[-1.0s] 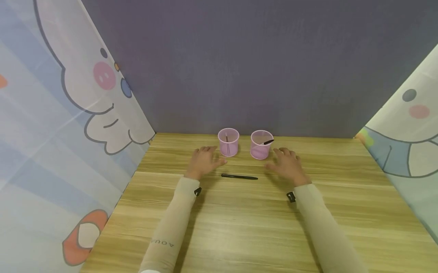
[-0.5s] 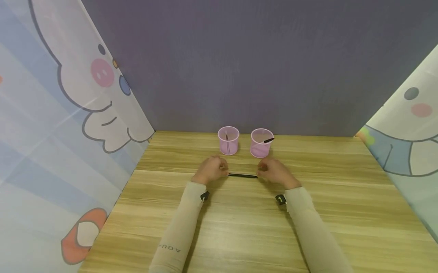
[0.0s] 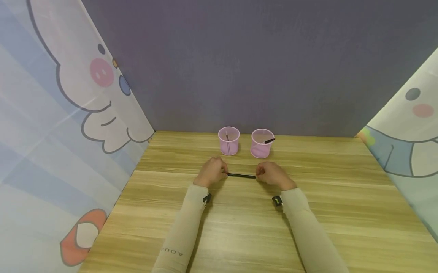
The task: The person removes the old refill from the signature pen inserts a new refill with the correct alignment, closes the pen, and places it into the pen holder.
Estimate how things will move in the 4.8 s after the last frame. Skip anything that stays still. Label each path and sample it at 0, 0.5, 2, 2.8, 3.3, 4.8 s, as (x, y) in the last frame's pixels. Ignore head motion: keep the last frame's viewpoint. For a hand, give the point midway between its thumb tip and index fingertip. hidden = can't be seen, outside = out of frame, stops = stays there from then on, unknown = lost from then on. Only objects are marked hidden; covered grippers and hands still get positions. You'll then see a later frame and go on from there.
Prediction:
black pen barrel: (235, 175) (235, 174) (234, 162) stops
black pen grip section with refill: (252, 177) (252, 176) (253, 163) stops
left hand: (227, 177) (228, 176) (227, 165) stops
right hand: (258, 179) (258, 179) (260, 167) stops

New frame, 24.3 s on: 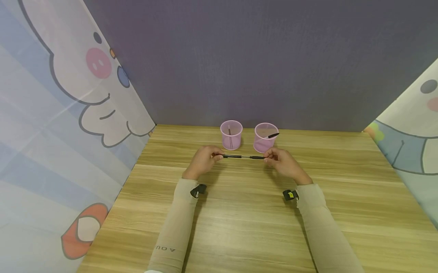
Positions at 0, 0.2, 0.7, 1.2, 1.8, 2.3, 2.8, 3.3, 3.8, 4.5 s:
black pen barrel: (229, 156) (229, 156) (228, 156) (228, 156) (226, 155) (225, 155) (225, 157) (227, 163) (228, 166) (228, 169)
left hand: (223, 158) (222, 158) (221, 157) (221, 157) (220, 157) (219, 156) (219, 159) (221, 164) (222, 168) (221, 172)

